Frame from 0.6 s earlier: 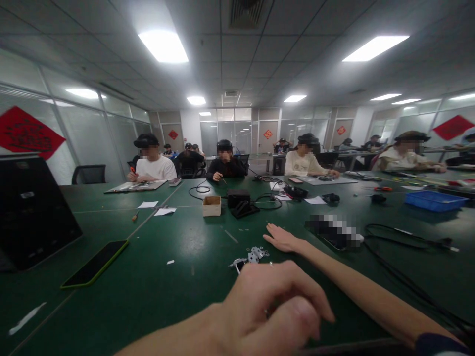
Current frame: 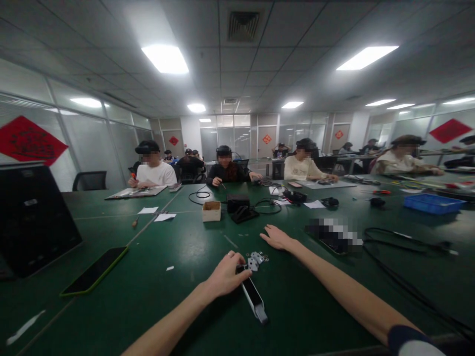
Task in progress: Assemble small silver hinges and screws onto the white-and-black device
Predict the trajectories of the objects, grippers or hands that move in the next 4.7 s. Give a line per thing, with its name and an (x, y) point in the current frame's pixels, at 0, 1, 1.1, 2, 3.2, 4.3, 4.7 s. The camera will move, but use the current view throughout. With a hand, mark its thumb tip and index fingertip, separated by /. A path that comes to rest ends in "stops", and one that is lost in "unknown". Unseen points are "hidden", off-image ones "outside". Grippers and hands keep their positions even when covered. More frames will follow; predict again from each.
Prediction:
left hand: (251, 273)/(247, 266) (244, 261)/(246, 262) (245, 261)/(246, 263) (245, 261)/(246, 263) (232, 266)/(238, 264) stops
right hand: (259, 236)/(265, 229) (287, 234)/(296, 225) (290, 233)/(300, 225) (294, 230)/(305, 225) (272, 242)/(279, 234) (272, 242)/(270, 236) (266, 251)/(263, 253)

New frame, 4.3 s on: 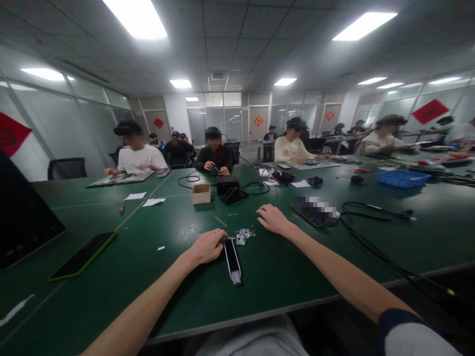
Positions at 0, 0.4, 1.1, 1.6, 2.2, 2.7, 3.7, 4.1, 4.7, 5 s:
right hand: (258, 218)/(257, 214) (253, 227)/(250, 228) (252, 225)/(252, 226) (248, 224)/(247, 226) (248, 238)/(242, 240) (248, 239)/(243, 240) (246, 237)/(243, 241) (247, 234)/(244, 236) (258, 216)/(257, 217) (255, 221)/(253, 222)

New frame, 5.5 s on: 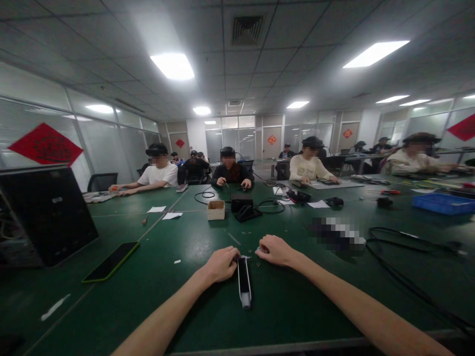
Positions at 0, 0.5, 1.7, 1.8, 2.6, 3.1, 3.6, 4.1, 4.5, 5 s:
white-and-black elongated device: (244, 280) (244, 281) (244, 282) (244, 283) (246, 284) (246, 283) (247, 283) (248, 286) (244, 282) (226, 279)
left hand: (232, 263)/(240, 261) (233, 264)/(240, 261) (234, 263)/(241, 261) (235, 263)/(240, 261) (236, 263)/(244, 260) (236, 263)/(244, 260) (237, 263)/(244, 261) (247, 259)/(243, 264) (246, 255)/(247, 259) (245, 255)/(247, 263)
right hand: (258, 253)/(265, 255) (273, 233)/(274, 236) (268, 246)/(268, 248) (268, 245)/(269, 247) (254, 259)/(250, 260) (252, 259)/(249, 260) (252, 261)/(249, 261) (250, 262)/(251, 262) (250, 257)/(251, 257) (248, 262)/(247, 263)

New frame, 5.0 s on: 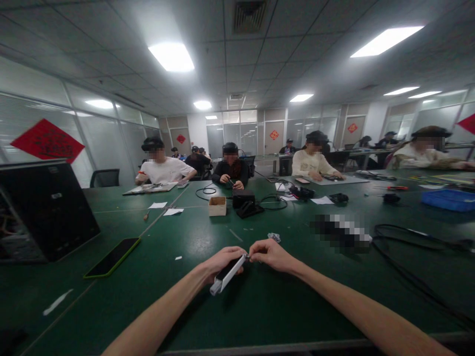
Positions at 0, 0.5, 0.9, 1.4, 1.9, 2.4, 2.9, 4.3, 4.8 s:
white-and-black elongated device: (228, 274) (226, 275) (237, 274) (245, 277) (252, 276) stops
left hand: (247, 250)/(248, 258) (246, 256)/(247, 263) (247, 245)/(248, 252) (250, 249)/(252, 252) (245, 254)/(252, 250) (239, 256)/(248, 253) stops
right hand: (250, 258)/(249, 259) (248, 263)/(247, 262) (248, 251)/(247, 252) (248, 251)/(246, 251) (253, 252)/(250, 252) (257, 252)/(253, 251) (269, 245)/(268, 246) (268, 251)/(265, 250) (267, 247)/(264, 247)

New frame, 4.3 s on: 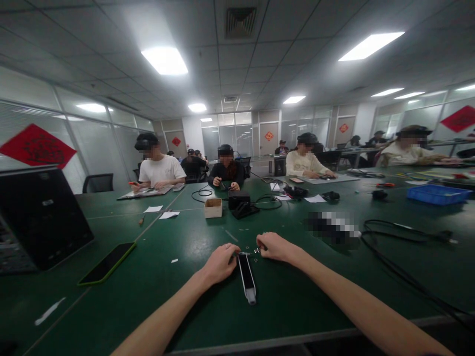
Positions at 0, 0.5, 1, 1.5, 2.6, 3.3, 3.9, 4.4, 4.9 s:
right hand: (263, 250)/(260, 249) (262, 247)/(259, 247) (262, 247)/(259, 246) (248, 249)/(249, 250) (255, 253)/(255, 254) (252, 255)/(253, 256) (252, 255)/(252, 256) (253, 243)/(254, 241) (290, 223)/(301, 219)

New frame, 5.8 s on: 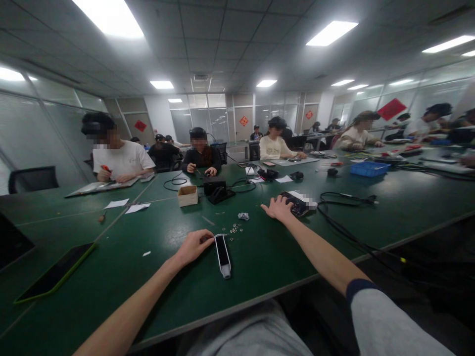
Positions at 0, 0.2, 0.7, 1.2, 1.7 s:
right hand: (262, 204)/(274, 199) (262, 204)/(273, 199) (242, 217)/(241, 218) (239, 228)/(238, 228) (237, 228)/(239, 230)

